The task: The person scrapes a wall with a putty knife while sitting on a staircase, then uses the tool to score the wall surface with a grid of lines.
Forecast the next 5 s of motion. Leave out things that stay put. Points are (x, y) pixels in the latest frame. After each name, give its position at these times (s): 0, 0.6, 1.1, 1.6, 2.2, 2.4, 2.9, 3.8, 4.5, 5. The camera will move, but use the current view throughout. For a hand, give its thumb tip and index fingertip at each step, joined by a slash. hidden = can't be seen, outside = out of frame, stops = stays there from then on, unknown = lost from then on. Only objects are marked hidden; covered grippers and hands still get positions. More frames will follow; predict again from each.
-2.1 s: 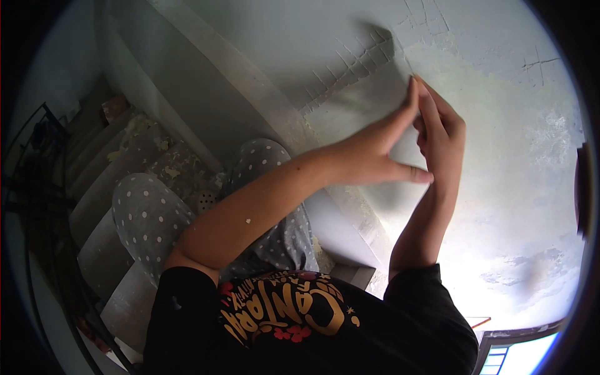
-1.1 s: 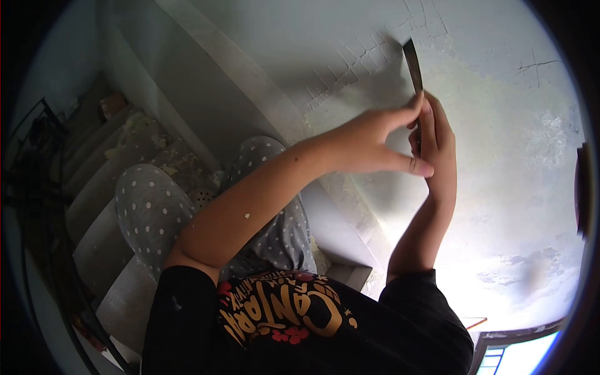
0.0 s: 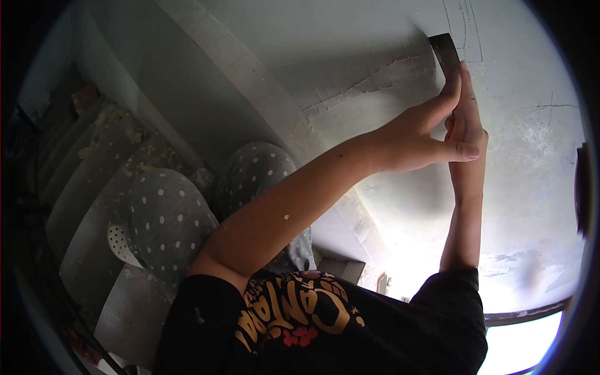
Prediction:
metal putty knife with dark handle: (456, 82) (461, 108) (466, 75) (477, 121) (467, 45) (482, 88) (418, 176) (468, 140) stops
left hand: (474, 162)/(442, 73) (473, 203)/(454, 94) (476, 181)/(458, 74) (475, 225)/(473, 104) (488, 155)/(473, 60) (485, 166)/(485, 79) (397, 173)/(400, 170) (280, 36)/(275, 22) (298, 90)/(300, 80) (295, 92)/(298, 80)
right hand: (458, 109)/(462, 69) (456, 128)/(468, 95) (469, 94)/(481, 58) (469, 140)/(483, 106) (463, 76)/(476, 39) (463, 114)/(488, 80) (445, 214)/(443, 175) (491, 186)/(474, 154) (495, 174)/(475, 164) (485, 158)/(470, 159)

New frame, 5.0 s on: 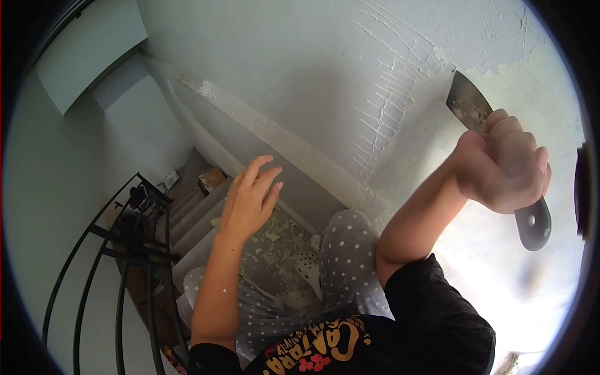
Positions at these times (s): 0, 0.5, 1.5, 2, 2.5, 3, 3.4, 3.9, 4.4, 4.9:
metal putty knife with dark handle: (494, 135) (489, 125) (498, 154) (492, 145) (491, 137) (495, 151) (469, 138) (469, 131) (507, 175) (479, 144)
left hand: (279, 184)/(278, 171) (276, 186)/(276, 174) (277, 188)/(276, 177) (275, 192)/(275, 181) (276, 195)/(279, 184) (276, 197)/(279, 186) (280, 201)/(281, 190) (279, 204)/(282, 194) (297, 218)/(297, 209) (311, 226)/(310, 220)
right hand: (536, 157)/(513, 170) (537, 162)/(509, 171) (527, 199)/(502, 199) (524, 189)/(507, 197) (533, 181)/(509, 187) (530, 192)/(508, 196) (509, 165)/(489, 172) (509, 160)/(490, 167) (514, 309)/(528, 237) (505, 283)/(498, 213)

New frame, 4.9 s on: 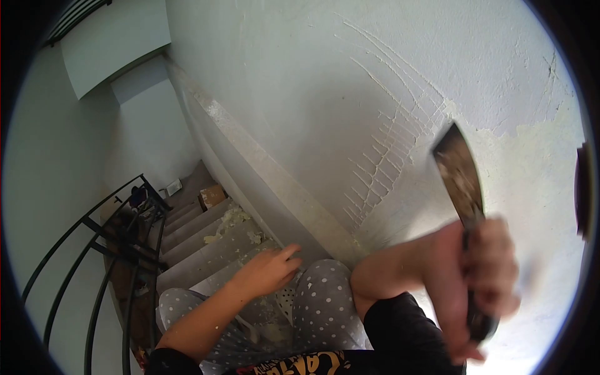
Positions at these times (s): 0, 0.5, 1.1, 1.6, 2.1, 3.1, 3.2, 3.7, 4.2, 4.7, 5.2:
metal putty knife with dark handle: (473, 223) (437, 215) (476, 227) (460, 247) (465, 226) (472, 230) (466, 214) (461, 222) (473, 215) (462, 201) (487, 230)
left hand: (294, 272)/(295, 266) (285, 275)/(285, 269) (285, 276)/(287, 267) (284, 279)/(286, 270) (284, 279)/(285, 271) stops
right hand: (472, 362)/(479, 295) (481, 299)/(440, 291) (506, 314)/(477, 295) (481, 351)/(456, 332) (491, 325)/(464, 302) (505, 298)/(475, 292) (516, 278)/(475, 278) (499, 296)/(468, 283) (514, 282)/(482, 279) (498, 266)/(474, 263) (516, 324)/(494, 295)

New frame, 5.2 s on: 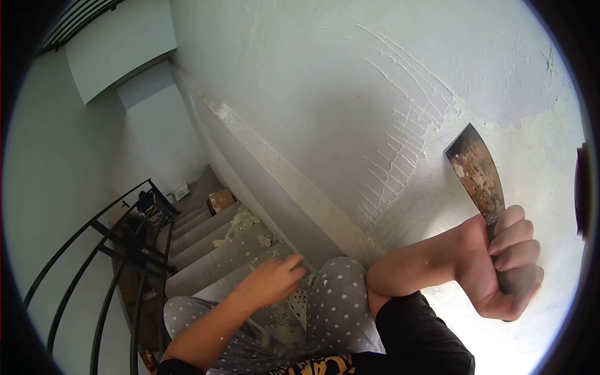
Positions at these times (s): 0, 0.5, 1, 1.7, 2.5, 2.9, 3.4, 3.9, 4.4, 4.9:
metal putty knife with dark handle: (494, 217) (569, 196) (503, 75) (512, 14) (492, 48) hidden (552, 175) (482, 223) (464, 203) (486, 208)
left hand: (299, 281)/(299, 274) (302, 266)/(303, 261) (308, 266)/(307, 264) (291, 262)/(291, 261) (292, 264)/(290, 262) (292, 262)/(292, 261) (300, 258)/(299, 254) (405, 243)/(402, 196) (417, 222)/(417, 189) (324, 185)/(319, 175)

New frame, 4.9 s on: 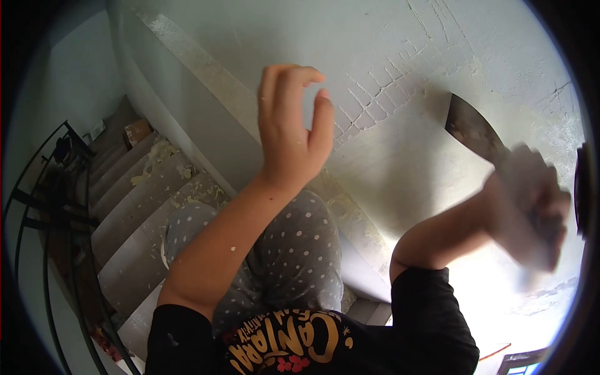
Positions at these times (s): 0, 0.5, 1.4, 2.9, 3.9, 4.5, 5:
metal putty knife with dark handle: (504, 160) (506, 165) (360, 211) (357, 191) (385, 123) (408, 92) (382, 123)
left hand: (319, 93)/(321, 79) (257, 83)/(255, 66) (341, 198)/(345, 221) (374, 202)/(360, 181) (384, 132)/(387, 90) (404, 103)/(418, 57) (378, 132)/(388, 90)
right hand: (558, 235)/(539, 213) (556, 216)/(535, 216) (342, 261)/(344, 243) (282, 322)/(286, 314) (285, 306)/(275, 302) (287, 306)/(274, 302) (279, 305)/(267, 299)

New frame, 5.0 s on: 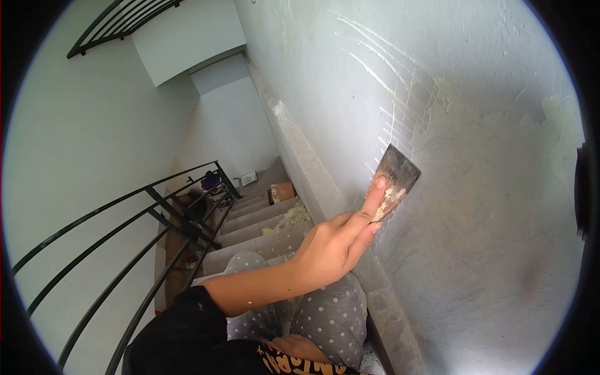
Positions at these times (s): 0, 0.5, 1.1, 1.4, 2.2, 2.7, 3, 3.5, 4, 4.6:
metal putty knife with dark handle: (371, 216) (372, 217) (363, 237) (373, 240) (324, 255) (258, 320) hidden outside (511, 50) (437, 67)
left hand: (373, 226)/(376, 179) (376, 228)/(375, 186) (365, 242)/(365, 205) (382, 246)/(379, 207) (300, 230)/(344, 245) (291, 238)/(337, 296) (316, 252)/(346, 280) (343, 252)/(341, 252) (346, 260)/(337, 268) (347, 262)/(336, 274)
right hand: (274, 352)/(268, 342) (277, 350)/(271, 339) (274, 348)/(266, 337) (271, 349)/(260, 339) (297, 327)/(306, 326) (234, 354)/(272, 299) unknown

